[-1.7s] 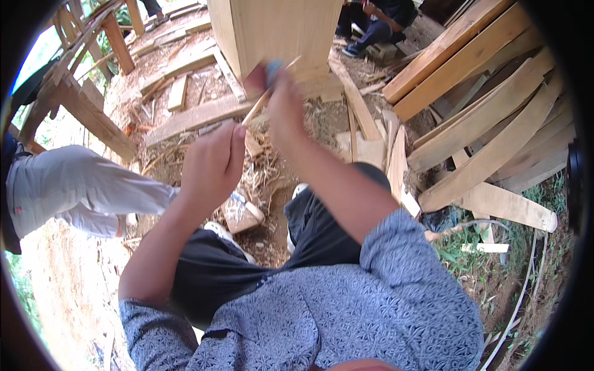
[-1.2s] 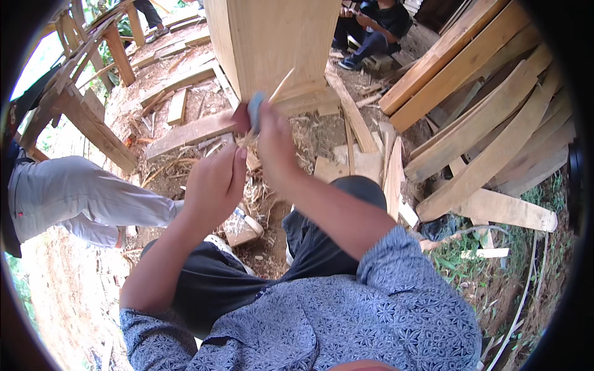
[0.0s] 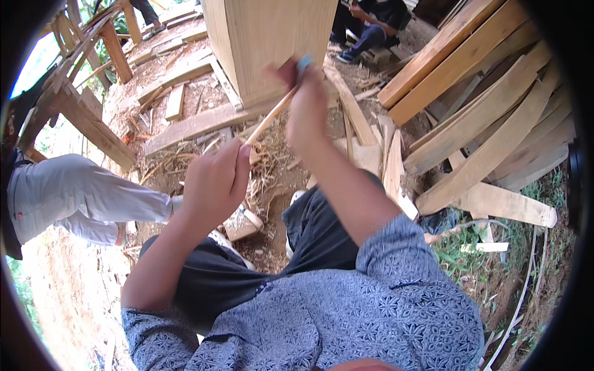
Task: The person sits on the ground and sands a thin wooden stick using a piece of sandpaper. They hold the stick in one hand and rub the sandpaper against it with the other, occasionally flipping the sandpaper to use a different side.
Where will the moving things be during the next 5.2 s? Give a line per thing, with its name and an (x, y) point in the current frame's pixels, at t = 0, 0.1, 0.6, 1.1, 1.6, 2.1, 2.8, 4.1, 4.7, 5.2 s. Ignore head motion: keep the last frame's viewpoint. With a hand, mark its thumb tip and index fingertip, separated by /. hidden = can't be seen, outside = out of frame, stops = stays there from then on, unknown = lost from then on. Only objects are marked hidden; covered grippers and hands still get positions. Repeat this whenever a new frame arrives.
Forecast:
thin wooden stick: (271, 116) (273, 102) (270, 100) (255, 102) (265, 105) (268, 103) (254, 98) (263, 115) (247, 103) (164, 92)
maroon sandpaper with blue backing: (294, 71) (254, 118) (249, 117) (250, 72) (260, 85) (253, 102) (242, 92) (280, 72) (279, 69) (228, 140)
left hand: (245, 148)/(236, 161) (246, 145)/(237, 158) (248, 150)/(242, 163) (246, 145)/(245, 167) (249, 145)/(248, 164) (257, 143)/(251, 161) (251, 131)/(245, 150) (244, 155)/(235, 156) (210, 132)/(218, 148) (211, 128)/(184, 129)
right hand: (307, 73)/(278, 72) (284, 97)/(260, 99) (268, 101)/(242, 111) (270, 60)/(250, 72) (277, 82)/(257, 93) (281, 80)/(261, 96) (265, 73)/(245, 80) (299, 65)/(290, 69) (304, 65)/(287, 70) (246, 115)/(226, 129)

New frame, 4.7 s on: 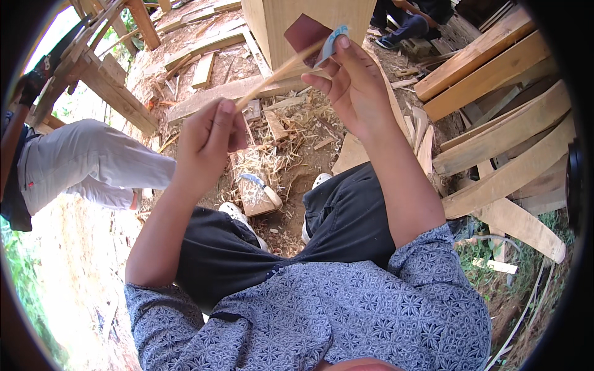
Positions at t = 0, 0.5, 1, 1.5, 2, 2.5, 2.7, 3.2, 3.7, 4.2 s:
thin wooden stick: (276, 76) (182, 60) (171, 67) (171, 66) (176, 69) (183, 71) (191, 72) (182, 71) (184, 71) (194, 72)
maroon sandpaper with blue backing: (316, 42) (252, 115) (236, 121) (241, 121) (246, 116) (244, 132) (247, 131) (240, 135) (242, 136) (246, 134)
left hand: (231, 106)/(239, 124) (233, 100)/(203, 100) (223, 94)/(191, 101) (227, 96)/(193, 100) (227, 98)/(192, 101) (230, 106)/(200, 105) (234, 110)/(208, 103) (226, 108)/(198, 105) (228, 109)/(201, 105) (234, 110)/(208, 106)
right hand: (344, 40)/(324, 44) (273, 89)/(250, 103) (257, 110)/(245, 117) (257, 102)/(257, 122) (245, 125)/(258, 129) (250, 120)/(256, 119) (249, 128)/(260, 127) (251, 116)/(253, 118) (267, 100)/(257, 104) (246, 129)/(245, 134)

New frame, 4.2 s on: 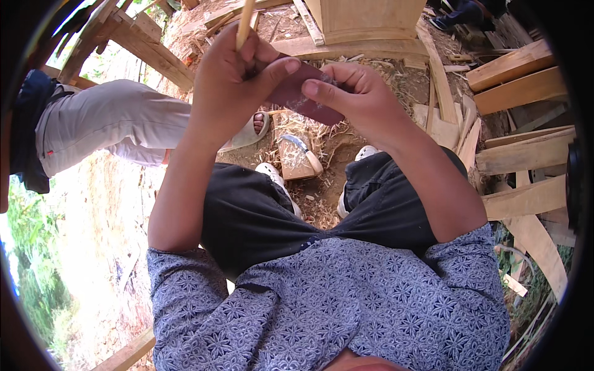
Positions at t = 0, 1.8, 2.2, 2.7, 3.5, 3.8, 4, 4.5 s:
thin wooden stick: (246, 19) (299, 12) (336, 40) (332, 53) (262, 49) (268, 54) (280, 56) (274, 61)
maroon sandpaper with blue backing: (304, 93) (340, 61) (382, 30) (363, 24) (341, 38) (315, 57) (322, 56) (317, 59)
left hand: (293, 64)/(261, 57) (280, 52)/(272, 67) (268, 53)/(266, 78) (271, 58)/(264, 71) (296, 58)/(286, 44) (312, 68)/(296, 69) (318, 68)/(301, 83) (300, 55)/(302, 75)
right hand: (306, 87)/(302, 93) (331, 71)/(331, 66) (387, 25)/(378, 24) (379, 31)/(370, 23) (363, 34)/(343, 33) (328, 58)/(319, 61) (342, 44)/(327, 64) (327, 57)/(321, 67)

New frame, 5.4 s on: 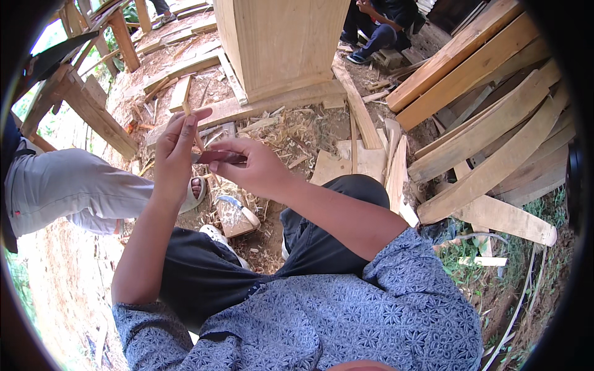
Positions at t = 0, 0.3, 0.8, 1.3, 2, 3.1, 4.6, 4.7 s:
thin wooden stick: (196, 134) (189, 128) (220, 132) (256, 111) (236, 93) (233, 90) (246, 98) (249, 98)
maroon sandpaper with blue backing: (219, 158) (219, 147) (228, 180) (254, 125) (235, 124) (253, 99) (247, 119) (250, 120)
left hand: (191, 116)/(208, 113) (183, 113)/(201, 110) (222, 133)/(233, 121) (227, 144)/(226, 131) (222, 143)/(229, 147) (230, 142)/(238, 149) (235, 142)/(237, 155) (231, 139)/(233, 152)
right hand: (214, 162)/(211, 155) (225, 142)/(217, 148) (214, 167)/(211, 172) (249, 109)/(245, 116) (234, 130)/(231, 105) (265, 105)/(255, 94) (246, 113)/(239, 108) (249, 110)/(243, 104)

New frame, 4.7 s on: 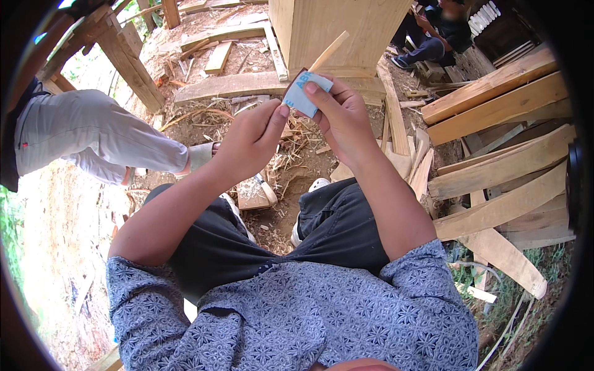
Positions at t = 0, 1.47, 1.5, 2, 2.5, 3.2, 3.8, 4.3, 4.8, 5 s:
thin wooden stick: (311, 70) (324, 72) (325, 73) (334, 78) (327, 68) (326, 71) (340, 87) (333, 75) (339, 76) (339, 72)
maroon sandpaper with blue backing: (306, 93) (322, 83) (324, 84) (324, 84) (357, 69) (315, 89) (333, 88) (326, 88) (307, 88) (308, 80)
left hand: (284, 107)/(280, 122) (282, 117)/(273, 129) (282, 116)/(272, 129) (284, 122)/(269, 139) (284, 117)/(272, 136) (291, 122)/(275, 140) (294, 119)/(274, 153) (287, 109)/(270, 147) (294, 117)/(280, 135) (294, 116)/(283, 118)
right hand: (310, 83)/(301, 76) (323, 72)/(314, 73) (323, 72)/(313, 73) (329, 70)/(314, 75) (360, 67)/(337, 59) (322, 81)/(313, 73) (334, 80)/(322, 76) (325, 82)/(310, 92) (310, 97)/(309, 107) (309, 90)/(310, 107)

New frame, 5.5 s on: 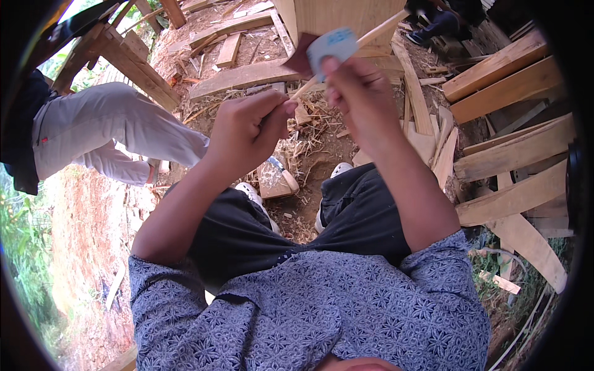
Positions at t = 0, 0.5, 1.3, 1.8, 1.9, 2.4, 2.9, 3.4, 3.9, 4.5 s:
thin wooden stick: (336, 60) (348, 55) (334, 59) (350, 58) (339, 66) (342, 68) (335, 71) (347, 60) (340, 73) (327, 73)
maroon sandpaper with blue backing: (324, 53) (340, 45) (367, 31) (329, 54) (348, 39) (350, 43) (390, 29) (326, 55) (381, 40) (361, 47)
left hand: (289, 105)/(284, 116) (294, 104)/(287, 115) (287, 100)/(284, 123) (307, 99)/(298, 115) (301, 102)/(291, 116) (299, 104)/(284, 117) (289, 102)/(288, 102) (295, 103)/(285, 109) (294, 105)/(282, 110) (289, 103)/(296, 115)
right hand: (332, 57)/(328, 64) (333, 61)/(327, 68) (362, 41)/(357, 58) (340, 58)/(339, 72) (363, 45)/(360, 54) (359, 53)/(357, 64) (386, 37)/(386, 50) (339, 58)/(346, 73) (368, 42)/(364, 63) (352, 47)/(356, 66)

